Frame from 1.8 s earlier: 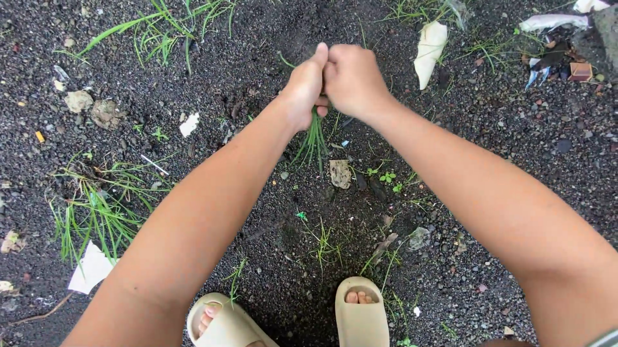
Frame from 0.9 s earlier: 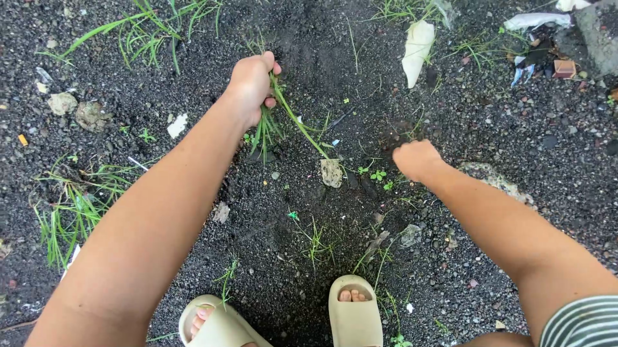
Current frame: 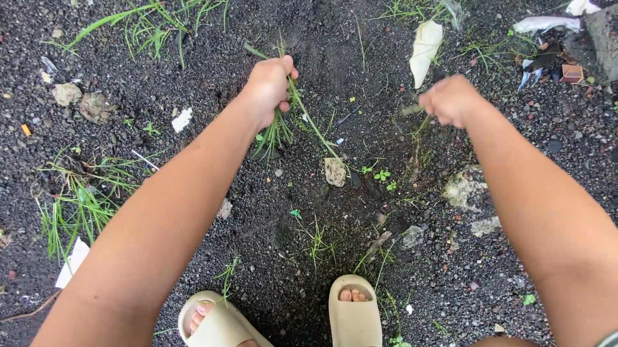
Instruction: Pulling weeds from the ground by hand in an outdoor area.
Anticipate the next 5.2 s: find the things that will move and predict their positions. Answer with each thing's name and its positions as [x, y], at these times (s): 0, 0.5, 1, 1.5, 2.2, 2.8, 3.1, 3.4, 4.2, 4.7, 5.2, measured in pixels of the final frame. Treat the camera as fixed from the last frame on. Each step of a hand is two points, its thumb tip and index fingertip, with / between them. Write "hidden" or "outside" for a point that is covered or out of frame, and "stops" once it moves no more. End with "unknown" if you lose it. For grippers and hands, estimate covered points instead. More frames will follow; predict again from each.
bunch of pulled grass: [278, 111] [309, 98] [293, 104] [268, 101] [267, 107] [260, 98] [191, 63] [91, 115] [251, 238] stops
left hand: [290, 59]/[294, 76] [307, 57]/[313, 63] [266, 37]/[289, 51] [258, 43]/[271, 63] [270, 51]/[280, 74] [234, 32]/[257, 48] outside [10, 42]/[40, 64] [11, 81]/[1, 83] [208, 82]/[218, 65] [165, 2]/outside
right hand: [432, 101]/[424, 107] [311, 37]/[309, 41] [275, 62]/[271, 55] [389, 181]/[403, 179] [403, 162]/[407, 164] [240, 42]/[239, 44] [168, 10]/outside [197, 29]/[184, 17] [232, 81]/[228, 79] [290, 56]/[285, 50] [293, 46]/[281, 35]

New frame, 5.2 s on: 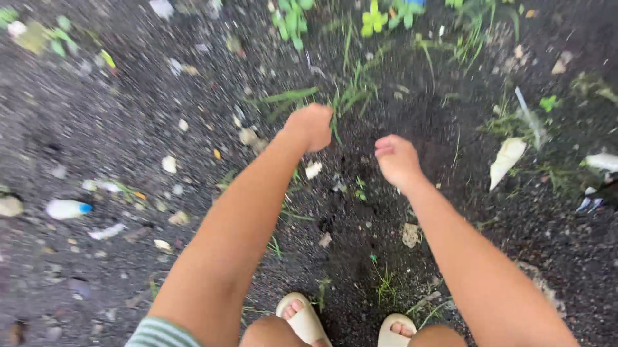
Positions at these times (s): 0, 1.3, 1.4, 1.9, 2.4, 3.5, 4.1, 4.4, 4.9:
bunch of grass and leafy weeds with roots: hidden hidden hidden [356, 165] [356, 165] [405, 111] [386, 88] [384, 90] [401, 96]
left hand: [320, 131]/[324, 124] [331, 77]/[331, 69] [339, 66]/[339, 61] [394, 65]/[397, 63] [412, 68]/[417, 69] [447, 26]/[447, 39] [416, 24]/[413, 37] [414, 35]/[411, 46] [427, 33]/[425, 44]
right hand: [385, 154]/[378, 146] [415, 203]/[418, 194] [406, 204]/[407, 195] [445, 143]/[447, 141] [392, 137]/[399, 142] [434, 63]/[429, 69] [381, 120]/[384, 129] [396, 106]/[392, 113] [413, 46]/[410, 47]

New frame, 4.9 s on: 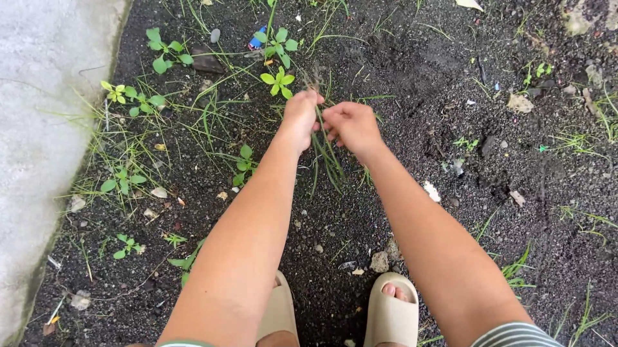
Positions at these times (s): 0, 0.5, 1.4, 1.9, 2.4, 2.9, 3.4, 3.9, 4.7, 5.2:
bunch of grass and leafy weeds with roots: [322, 135] [298, 147] [304, 146] [334, 134] [284, 138] [283, 147] [287, 143] [294, 147] [260, 170] [266, 165]
long-bladed grass tuft: [380, 126] [380, 126] [380, 126] [380, 121] [380, 115] [387, 123] [384, 121] [365, 122] [371, 114] [370, 132]
left hand: [313, 92]/[322, 100] [287, 98]/[296, 108] [300, 96]/[307, 109] [335, 87]/[342, 98] [269, 90]/[281, 103] [269, 104]/[280, 118] [277, 99]/[288, 113] [292, 96]/[300, 108] [244, 118]/[255, 128] [253, 114]/[264, 126]
right hand: [326, 115]/[324, 117] [367, 166]/[380, 167] [380, 142]/[379, 147] [338, 99]/[334, 99] [353, 129]/[351, 124] [375, 145]/[373, 145] [376, 119]/[378, 118] [300, 120]/[296, 114] [365, 125]/[367, 119] [373, 131]/[373, 127]

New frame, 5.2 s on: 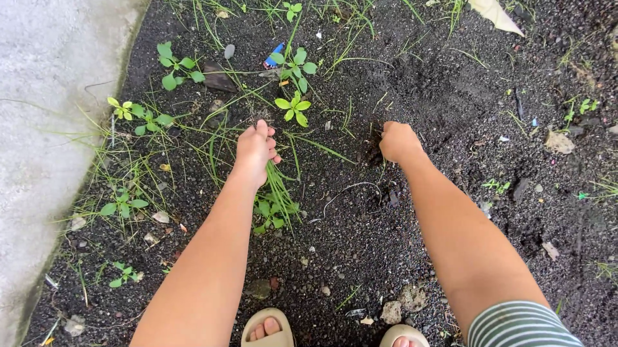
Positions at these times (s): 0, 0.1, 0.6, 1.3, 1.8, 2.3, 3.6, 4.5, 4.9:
bunch of grass and leafy weeds with roots: [272, 171] [274, 170] [288, 170] [309, 162] [298, 172] [252, 164] [235, 178] [166, 212] [171, 209]
long-bladed grass tuft: [384, 143] [384, 143] [377, 131] [346, 109] hidden hidden hidden hidden hidden
small broad-leaved weed: [272, 212] [272, 212] [272, 212] [272, 212] [272, 212] [272, 212] [272, 212] [278, 230] [273, 237]
left hand: [261, 121]/[272, 133] [263, 120]/[274, 133] [280, 118]/[293, 132] [315, 106]/[322, 119] [288, 114]/[299, 125] [234, 117]/[248, 130] [225, 119]/[236, 137] [131, 163]/[151, 178] [142, 161]/[160, 176]
right hand: [387, 141]/[387, 136] [390, 138]/[389, 137] [383, 110]/[379, 117] [346, 82]/[343, 95] [294, 143]/[296, 133] [356, 143]/[345, 129] [234, 136]/[234, 136] [270, 209]/[281, 214] [274, 223]/[286, 218]

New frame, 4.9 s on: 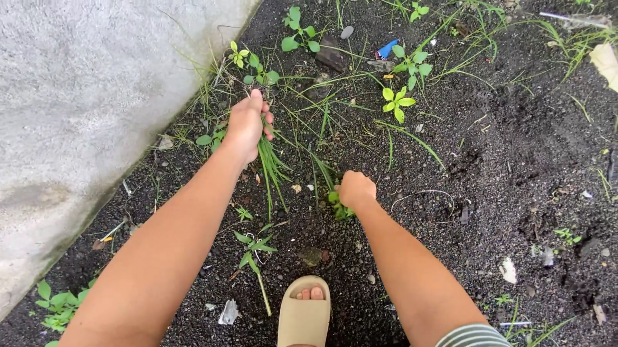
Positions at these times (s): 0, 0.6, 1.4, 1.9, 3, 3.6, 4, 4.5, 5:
bunch of grass and leafy weeds with roots: [265, 143] [275, 145] [289, 130] [299, 129] [312, 135] [317, 143] [320, 149] [297, 130] [203, 159]
small broad-leaved weed: [339, 201] [344, 198] [344, 198] [341, 194] [389, 163] [411, 167] [413, 152] hidden hidden
left hand: [257, 90]/[266, 110] [271, 87]/[279, 107] [280, 80]/[287, 96] [290, 80]/[297, 97] [315, 79]/[321, 98] [328, 85]/[331, 104] [340, 98]/[342, 110] [287, 63]/[301, 79] [176, 114]/[172, 126]
right hand: [337, 190]/[349, 189] [378, 127]/[376, 133] [346, 136]/[344, 127] [350, 192]/[355, 190] [392, 155]/[379, 153] [411, 155]/[405, 159] [411, 125]/[404, 127] [302, 110]/[296, 91] [272, 168]/[260, 158]

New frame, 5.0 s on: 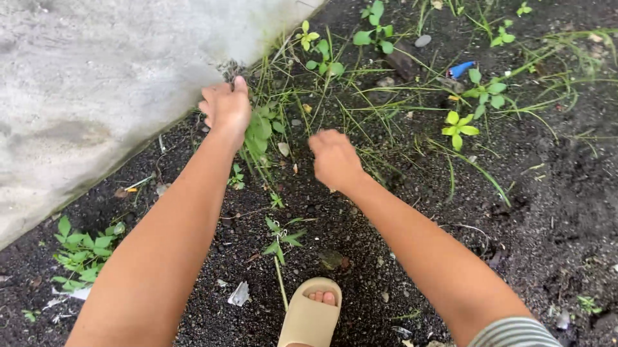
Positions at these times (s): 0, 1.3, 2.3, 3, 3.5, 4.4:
bunch of grass and leafy weeds with roots: [251, 130] [264, 143] [304, 167] [330, 130] [299, 132] [309, 130]
thin grass weed with roots: [381, 116] [381, 116] [381, 116] [381, 116] [407, 129] [400, 103]
left hand: [238, 78]/[228, 89] [244, 99]/[259, 114] [287, 121]/[298, 133] [324, 80]/[332, 94] [293, 81]/[300, 96] [307, 80]/[314, 95]
right hand: [321, 158]/[312, 145] [285, 131]/[278, 118] [361, 178]/[357, 175] [397, 158]/[396, 141] [400, 141]/[404, 138] [394, 87]/[388, 90]

